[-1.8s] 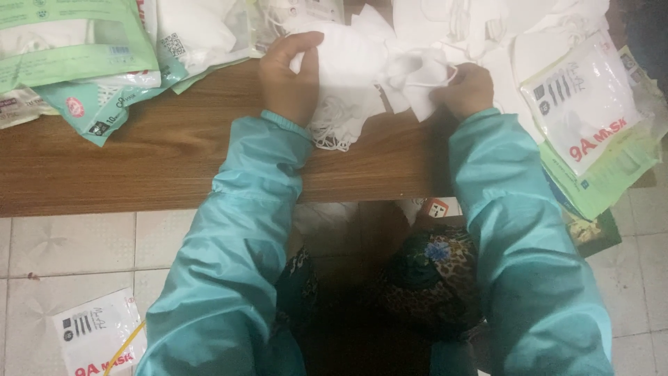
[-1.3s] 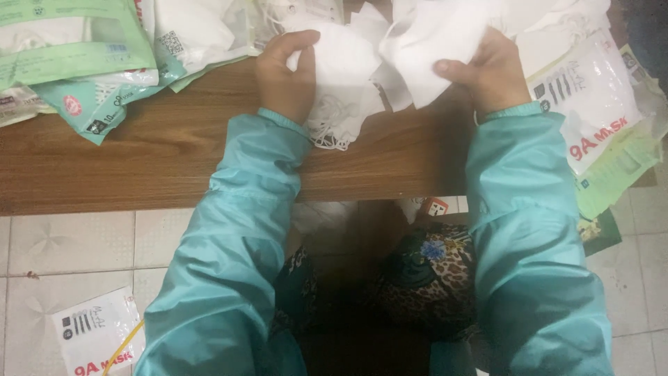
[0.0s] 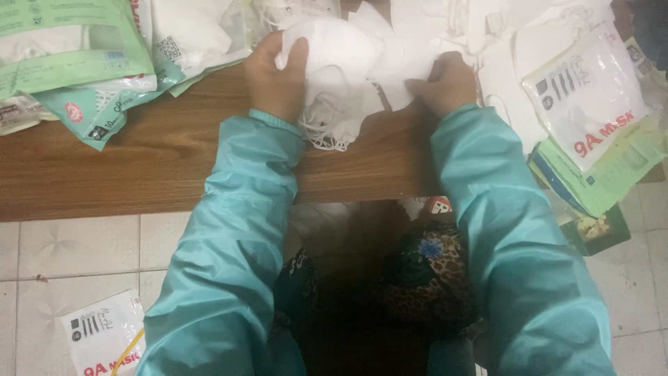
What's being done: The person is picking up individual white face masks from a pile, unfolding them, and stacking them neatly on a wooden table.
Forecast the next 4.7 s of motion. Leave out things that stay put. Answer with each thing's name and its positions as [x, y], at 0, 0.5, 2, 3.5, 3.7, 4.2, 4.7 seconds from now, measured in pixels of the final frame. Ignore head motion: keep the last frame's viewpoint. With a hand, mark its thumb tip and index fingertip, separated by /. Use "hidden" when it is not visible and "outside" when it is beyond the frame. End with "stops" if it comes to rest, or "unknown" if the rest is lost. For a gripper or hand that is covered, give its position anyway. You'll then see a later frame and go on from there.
stack of white face masks: [336, 81] [342, 81] [273, 43] [349, 107] stops
white face mask: [409, 69] [424, 33] hidden hidden hidden hidden hidden
bundle of folded white masks: hidden hidden [338, 96] [431, 91] [415, 107] stops
white face mask: hidden hidden hidden [424, 80] [426, 77] [381, 93] [370, 79]
left hand: [301, 40]/[307, 31] [310, 51]/[320, 41] [217, 10]/outside [338, 74]/[344, 77] [330, 68]/[334, 69] [339, 63]/[352, 67] [328, 57]/[343, 58]
right hand: [410, 81]/[434, 70] [451, 31]/[451, 39] [328, 135]/[326, 111] [445, 82]/[453, 74] [461, 55]/[463, 60] [408, 68]/[409, 70] [418, 56]/[420, 55]

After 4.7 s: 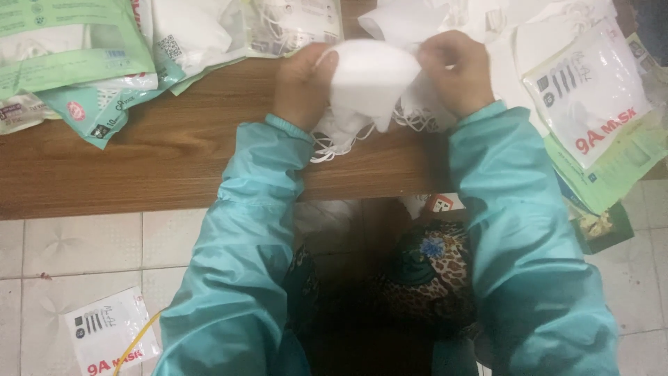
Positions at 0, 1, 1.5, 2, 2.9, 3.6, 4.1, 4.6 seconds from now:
stack of white face masks: [349, 102] [344, 92] [345, 106] [348, 103] [340, 87] [339, 88] [340, 94] [351, 98]
white face mask: [372, 77] [349, 61] hidden hidden hidden hidden hidden hidden
white face mask: hidden [425, 73] [378, 90] [368, 85] [345, 56] [344, 56] hidden hidden
white face mask: hidden hidden hidden hidden [423, 84] [419, 96] [400, 85] [367, 84]
left hand: [330, 56]/[344, 57] [312, 44]/[322, 41] [334, 57]/[351, 54] [343, 61]/[355, 62] [307, 39]/[318, 31] [308, 42]/[319, 35] [328, 51]/[339, 40] [345, 65]/[355, 54]
right hand: [419, 54]/[422, 53] [460, 53]/[462, 53] [409, 67]/[411, 65] [396, 59]/[401, 58] [435, 89]/[450, 87] [425, 92]/[431, 84] [413, 65]/[414, 58] [380, 70]/[393, 48]

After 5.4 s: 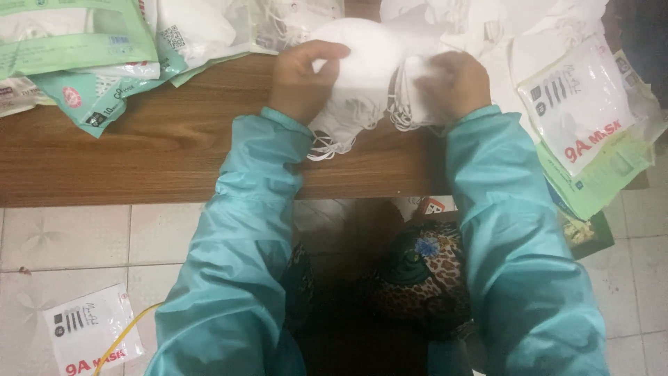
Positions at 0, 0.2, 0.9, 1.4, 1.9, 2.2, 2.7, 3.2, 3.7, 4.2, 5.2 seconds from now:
stack of white face masks: [351, 89] [350, 90] [349, 88] [345, 94] [344, 89] [334, 86] [333, 85] [332, 87] [333, 85] [341, 88] [346, 85]
white face mask: [422, 86] [422, 86] [426, 86] [410, 94] [352, 75] [336, 58] [328, 52] [328, 53] [326, 51] hidden hidden
white face mask: hidden hidden [410, 33] [410, 33] [392, 36] [394, 26] [422, 9] [396, 71] [404, 63] [381, 59] [353, 58]
left hand: [335, 61]/[350, 53] [340, 57]/[348, 49] [343, 55]/[346, 56] [358, 62]/[357, 67] [335, 56]/[321, 80] [317, 44]/[316, 60] [304, 39]/[291, 67] [304, 39]/[296, 67] [302, 43]/[280, 70] [327, 45]/[301, 73] [317, 43]/[307, 70]
right hand: [418, 60]/[426, 73] [417, 90]/[437, 78] [418, 93]/[447, 72] [427, 65]/[433, 62] [386, 48]/[400, 22] [382, 45]/[392, 14] [459, 9]/outside [411, 100]/[430, 99] [427, 54]/[435, 57] [411, 48]/[401, 30] [418, 92]/[437, 72]

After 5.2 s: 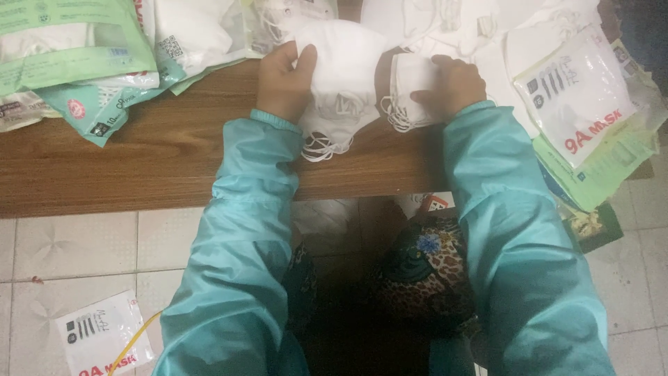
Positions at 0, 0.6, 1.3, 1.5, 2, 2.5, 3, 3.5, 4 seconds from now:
stack of white face masks: [340, 86] [341, 88] [341, 95] [339, 91] [340, 92] [341, 91] [343, 91] [341, 93] [343, 100]
white face mask: [417, 84] [417, 84] [417, 84] [418, 80] [414, 83] [413, 82] [412, 85] [412, 84] [352, 95]
left hand: [310, 46]/[302, 72] [316, 57]/[322, 67] [318, 74]/[328, 55] [317, 72]/[327, 56] [318, 68]/[326, 54] [320, 66]/[328, 55] [321, 64]/[330, 55] [339, 55]/[339, 56] [340, 62]/[347, 66]
right hand: [413, 91]/[432, 69] [411, 92]/[434, 76] [441, 75]/[447, 74] [445, 62]/[449, 60] [424, 81]/[425, 76] [426, 89]/[425, 77] [427, 91]/[424, 72] [406, 69]/[403, 51] [361, 75]/[360, 60]

